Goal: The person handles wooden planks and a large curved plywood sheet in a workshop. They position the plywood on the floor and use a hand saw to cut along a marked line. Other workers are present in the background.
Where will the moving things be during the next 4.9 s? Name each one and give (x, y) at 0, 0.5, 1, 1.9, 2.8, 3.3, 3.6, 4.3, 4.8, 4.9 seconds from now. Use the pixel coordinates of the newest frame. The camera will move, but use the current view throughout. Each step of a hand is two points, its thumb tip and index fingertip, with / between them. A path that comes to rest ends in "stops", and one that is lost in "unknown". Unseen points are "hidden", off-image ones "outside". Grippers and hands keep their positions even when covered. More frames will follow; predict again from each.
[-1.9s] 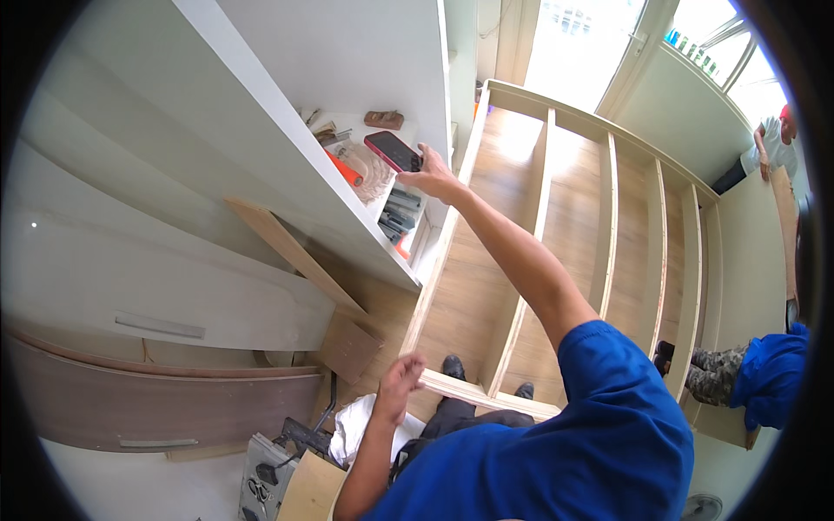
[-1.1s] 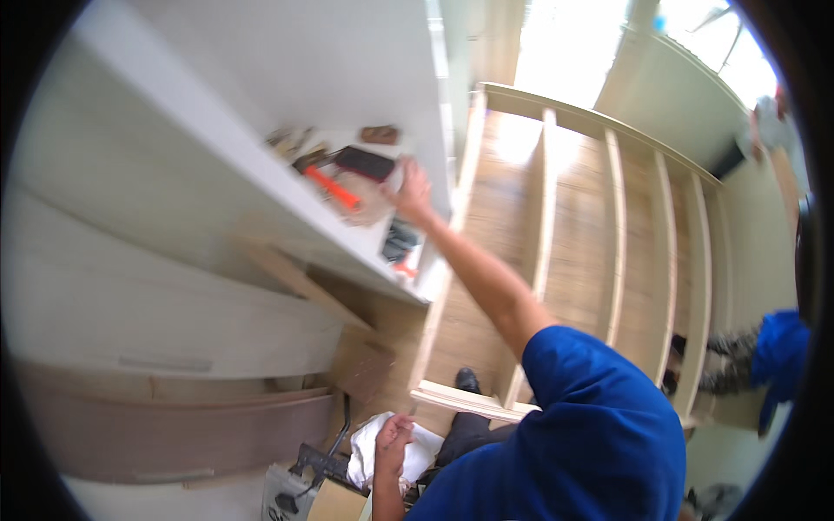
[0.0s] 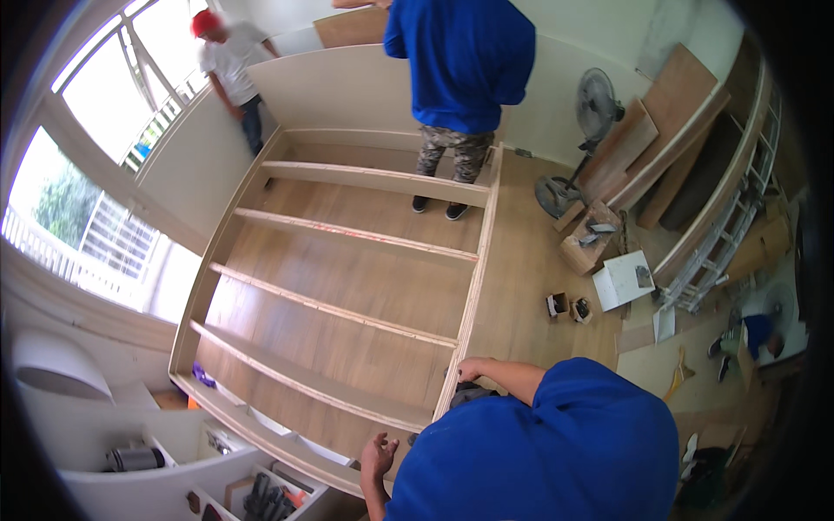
large plywood sheet with red-marked corner: (352, 26) (352, 26) (352, 26) (352, 26) (352, 26) (352, 26) (352, 26) (352, 26) (352, 26) (563, 74)
left hand: (397, 442)/(384, 435) (398, 409)/(384, 399) (401, 451)/(390, 438) (415, 443)/(405, 427) (490, 351)/(475, 337) (503, 314)/(490, 299) (506, 271)/(495, 261) (508, 210)/(496, 204) (530, 176)/(514, 174) (532, 178)/(517, 176)
right hand: (459, 382)/(461, 376) (494, 338)/(496, 343) (487, 397)/(490, 396) (507, 410)/(510, 410) (573, 365)/(572, 367) (574, 378)/(573, 382) (580, 330)/(578, 332) (605, 133)/(605, 131) (589, 68)/(589, 71) (590, 72)/(591, 74)

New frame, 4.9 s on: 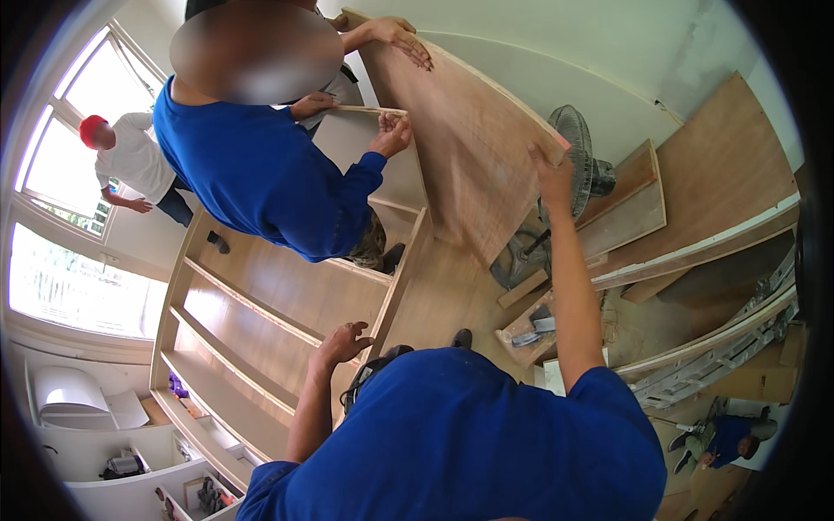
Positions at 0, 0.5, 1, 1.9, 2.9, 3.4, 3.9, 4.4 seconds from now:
large plywood sheet with red-marked corner: (469, 150) (485, 185) (467, 220) (466, 344) (491, 411) (476, 370) (445, 370) (447, 372)
left hand: (372, 341)/(365, 324) (411, 268)/(416, 247) (509, 175)/(516, 152) (462, 448)/(486, 428) outside outside outside outside
right hand: (528, 145)/(539, 140) (538, 218)/(547, 215) (510, 304)/(535, 295) (444, 505)/(472, 498) (327, 408)/(324, 406) (354, 445)/(359, 445) (324, 432)/(326, 431) (360, 485)/(362, 483)

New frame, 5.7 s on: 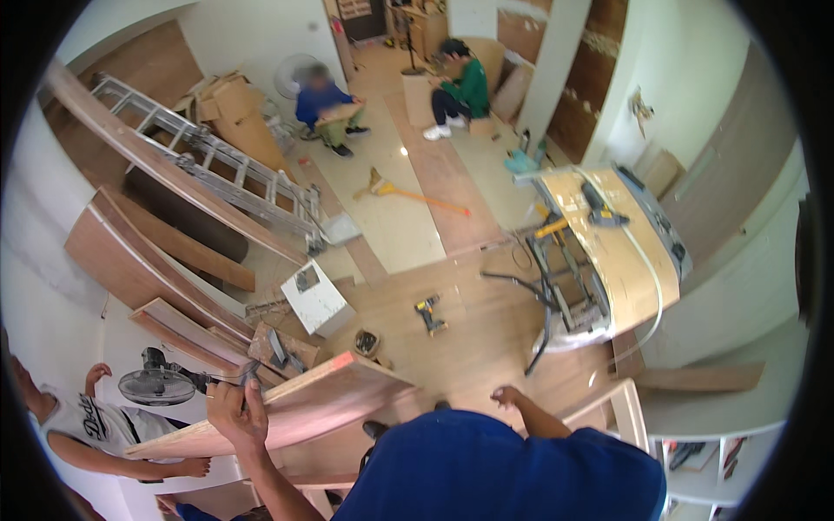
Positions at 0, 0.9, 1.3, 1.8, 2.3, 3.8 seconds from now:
large plywood sheet with red-marked corner: (297, 412) (297, 416) (308, 412) (319, 407) (327, 405) (233, 455)
left hand: (247, 383)/(245, 400) (253, 396)/(251, 411) (249, 396)/(249, 413) (264, 402)/(251, 409) (295, 420)/(258, 405) (317, 381)/(288, 380)
right hand: (486, 399)/(492, 401) (490, 413)/(492, 416) (487, 408)/(491, 412) (489, 414)/(493, 413) (484, 407)/(490, 413) (388, 369)/(380, 357)

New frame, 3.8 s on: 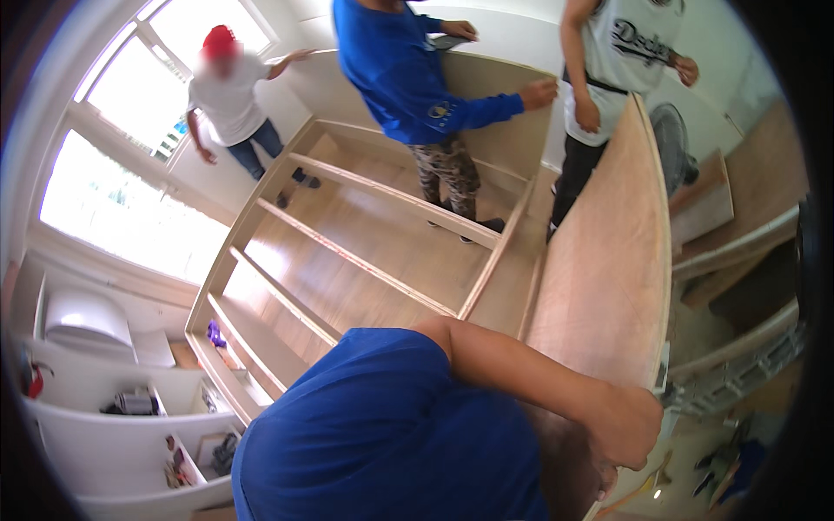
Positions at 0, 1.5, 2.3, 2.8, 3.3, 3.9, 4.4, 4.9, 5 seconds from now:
large plywood sheet with red-marked corner: (602, 293) (570, 439) (564, 446) (531, 467) (469, 437) (335, 473) (313, 476) hidden hidden
small brown wooden hand plane: (169, 443) (169, 443) (169, 443) (169, 443) (169, 443) (169, 443) (171, 444) (193, 330) (196, 287)
left hand: (588, 490)/(615, 449) (662, 452)/(697, 400) (643, 489)/(678, 442) (636, 497)/(677, 452) (608, 475)/(656, 434) outside outside outside (279, 520)/outside
right hand: (541, 428)/(555, 422) (225, 461)/(216, 453) (361, 372)/(355, 361) (304, 428)/(300, 422) (211, 441)/(207, 438) (178, 441)/(166, 437) (177, 440)/(173, 437) (199, 329)/(203, 327) (199, 286)/(202, 283)

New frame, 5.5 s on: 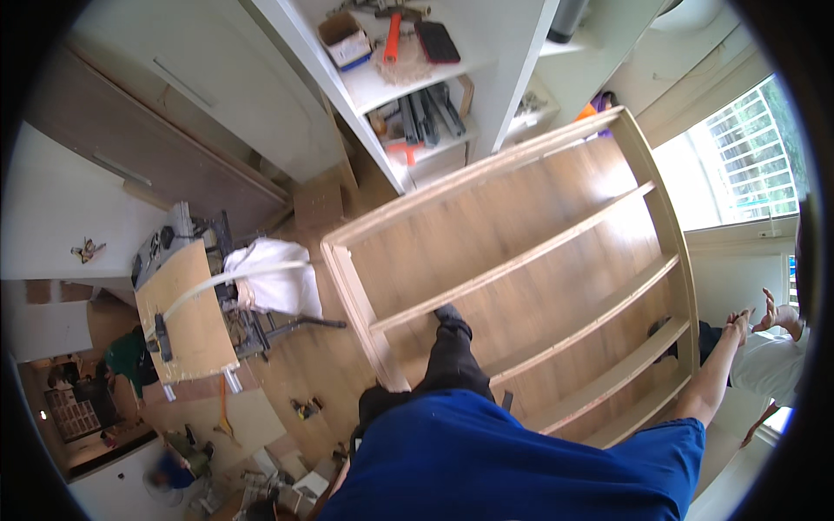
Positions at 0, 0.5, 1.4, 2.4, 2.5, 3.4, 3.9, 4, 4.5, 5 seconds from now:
left hand: (297, 451)/(264, 455) outside outside outside outside outside outside outside outside outside
right hand: (749, 306)/(744, 310) (750, 299)/(746, 301) (457, 312)/(455, 300) (340, 354)/(339, 344) (328, 356)/(326, 347) (311, 394)/(312, 386) (306, 457)/(306, 452) (311, 472)/(309, 467) outside/(307, 518) (293, 520)/(289, 513)

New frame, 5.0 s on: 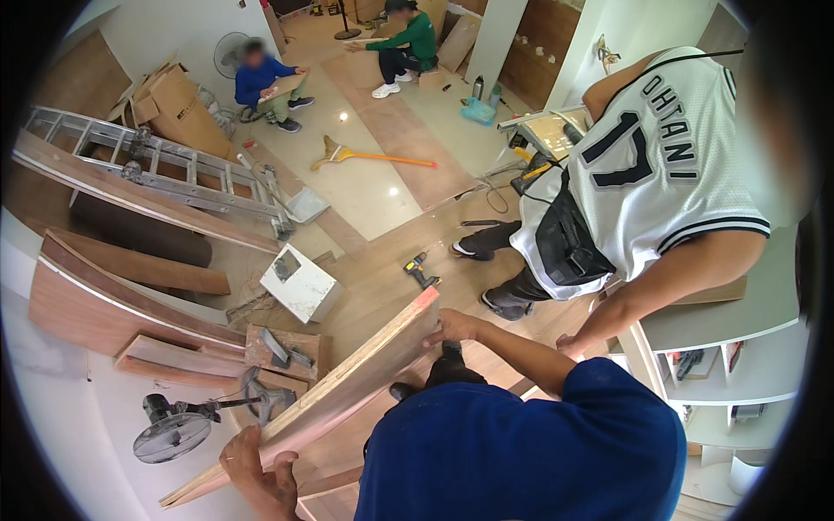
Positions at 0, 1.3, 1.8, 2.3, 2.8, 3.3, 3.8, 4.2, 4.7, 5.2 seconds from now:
large plywood sheet with red-marked corner: (332, 404) (344, 410) (320, 414) (240, 321) (349, 181) (389, 125) (404, 101) (425, 107) (466, 108) (456, 92)
left hand: (295, 451)/(253, 430) (317, 457)/(273, 456) (242, 479)/(213, 476) unknown
right hand: (425, 346)/(413, 329) (428, 349)/(422, 336) (421, 360)/(415, 342) (420, 286)/(426, 259) (501, 199)/(508, 167) (518, 179)/(537, 168) (500, 158)/(521, 151) (513, 160)/(529, 155) (541, 167)/(557, 166) (512, 129)/(520, 124)

